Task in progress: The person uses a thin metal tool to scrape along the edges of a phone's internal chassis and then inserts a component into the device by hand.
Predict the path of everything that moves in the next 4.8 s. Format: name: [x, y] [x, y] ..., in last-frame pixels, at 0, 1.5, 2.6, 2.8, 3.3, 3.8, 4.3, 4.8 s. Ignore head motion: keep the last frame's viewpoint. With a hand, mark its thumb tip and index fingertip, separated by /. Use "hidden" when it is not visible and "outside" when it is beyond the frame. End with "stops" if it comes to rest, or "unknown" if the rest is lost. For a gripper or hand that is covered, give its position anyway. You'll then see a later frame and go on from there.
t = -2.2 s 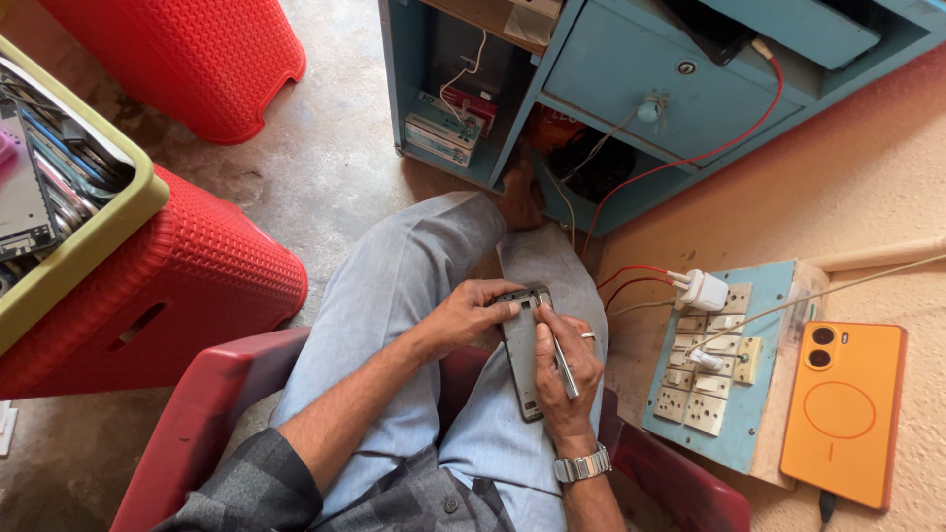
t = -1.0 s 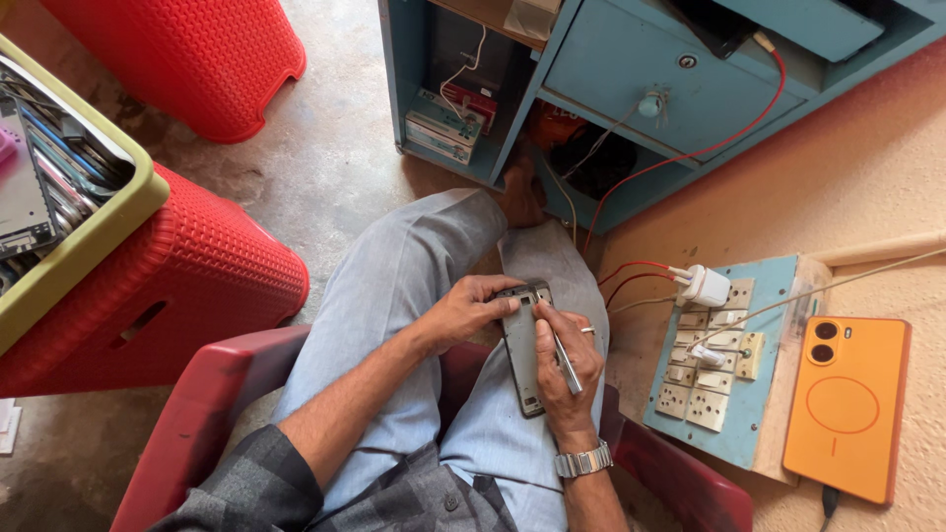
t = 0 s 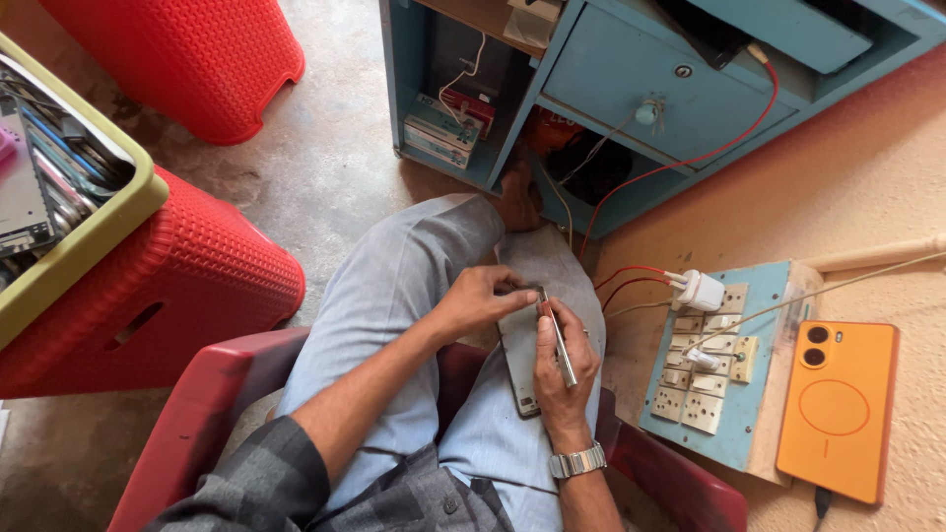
thin metal tool: [559, 338] [566, 337] [559, 336] [561, 337] [562, 336] [549, 341] stops
left hand: [531, 296]/[523, 285] [530, 286]/[536, 280] [518, 304]/[520, 300] [517, 305]/[519, 301] [518, 306]/[521, 303] [510, 316]/[511, 311] stops
right hand: [544, 318]/[553, 298] [548, 319]/[552, 302] [539, 318]/[541, 303] [543, 318]/[545, 302] [545, 318]/[549, 301] [530, 323]/[530, 309] stops

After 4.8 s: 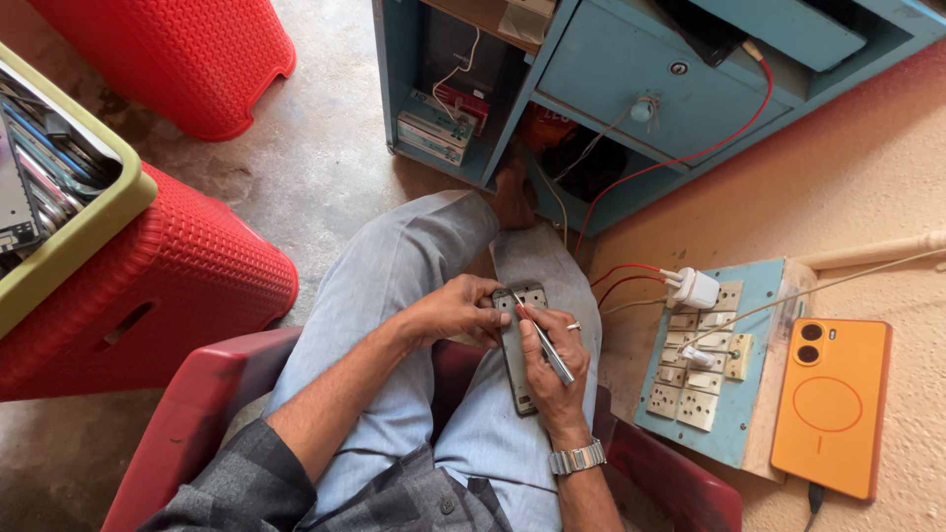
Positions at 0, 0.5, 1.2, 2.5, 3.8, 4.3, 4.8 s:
left hand: [509, 318]/[514, 309] [508, 317]/[513, 308] [507, 317]/[514, 307] [506, 283]/[500, 285] [499, 291]/[504, 287] stops

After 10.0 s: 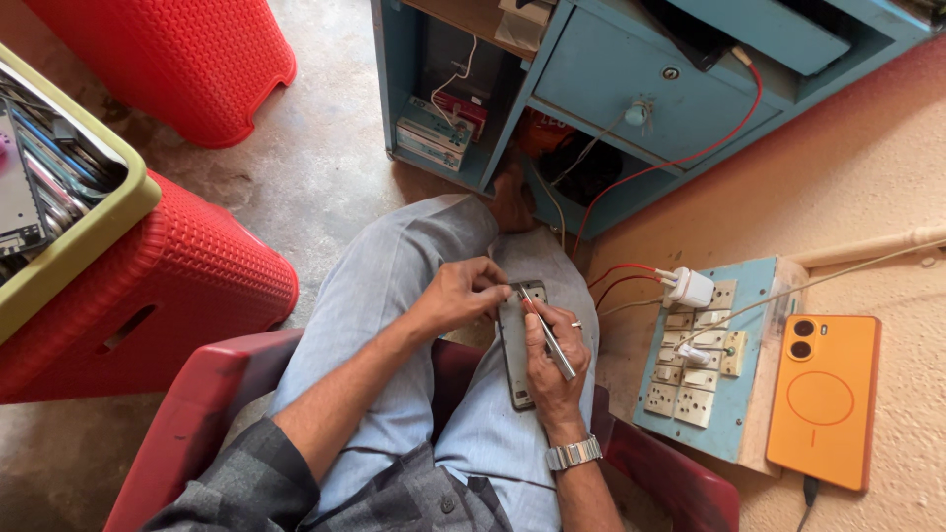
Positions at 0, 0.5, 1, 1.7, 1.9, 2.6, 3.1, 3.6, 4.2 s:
left hand: [505, 289]/[502, 284] [502, 280]/[493, 278] [482, 255]/[483, 270] [505, 300]/[506, 287] stops

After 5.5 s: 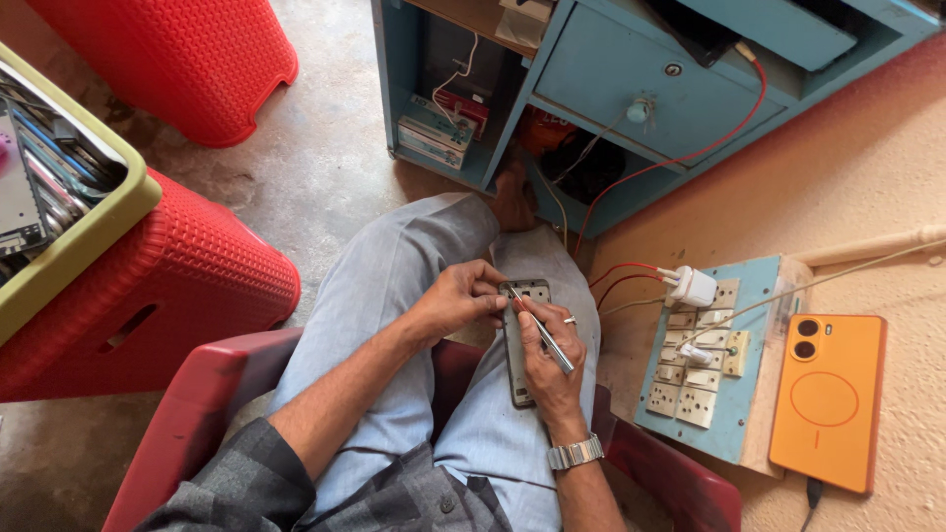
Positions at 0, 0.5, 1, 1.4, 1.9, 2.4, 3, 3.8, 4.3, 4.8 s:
left hand: [503, 298]/[505, 285] [504, 298]/[506, 285] [505, 297]/[506, 284] [504, 297]/[506, 284] [505, 297]/[506, 282] [505, 294]/[505, 282] [503, 268]/[501, 269] [505, 294]/[509, 288] stops

